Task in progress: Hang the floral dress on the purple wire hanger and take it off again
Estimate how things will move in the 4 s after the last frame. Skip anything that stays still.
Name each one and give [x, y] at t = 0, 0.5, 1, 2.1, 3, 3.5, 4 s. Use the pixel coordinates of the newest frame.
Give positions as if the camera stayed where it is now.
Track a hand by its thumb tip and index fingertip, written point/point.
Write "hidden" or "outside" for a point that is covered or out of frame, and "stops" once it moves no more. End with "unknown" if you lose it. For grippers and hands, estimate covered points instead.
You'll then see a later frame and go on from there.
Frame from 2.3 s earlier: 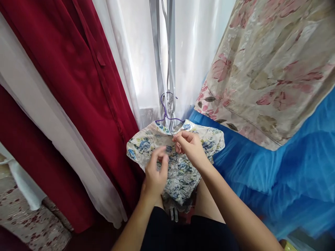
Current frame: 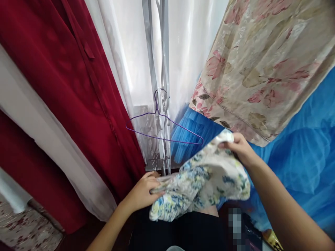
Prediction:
white dress with blue floral print: [199, 181] [170, 165] [168, 154] [170, 159] [171, 173] [168, 171] [170, 165]
purple wire hanger: [160, 125] [160, 125] [160, 125] [150, 114] [191, 120] [170, 125] [170, 125]
left hand: [165, 195]/[157, 199] [132, 165]/[133, 165] [131, 119]/[130, 115] [143, 119]/[135, 129] unknown
right hand: [216, 145]/[219, 148] [180, 126]/[183, 131] [181, 124]/[181, 128] [211, 104]/[206, 114] [205, 146]/[205, 119] [192, 151]/[186, 122] [174, 187]/[180, 200]

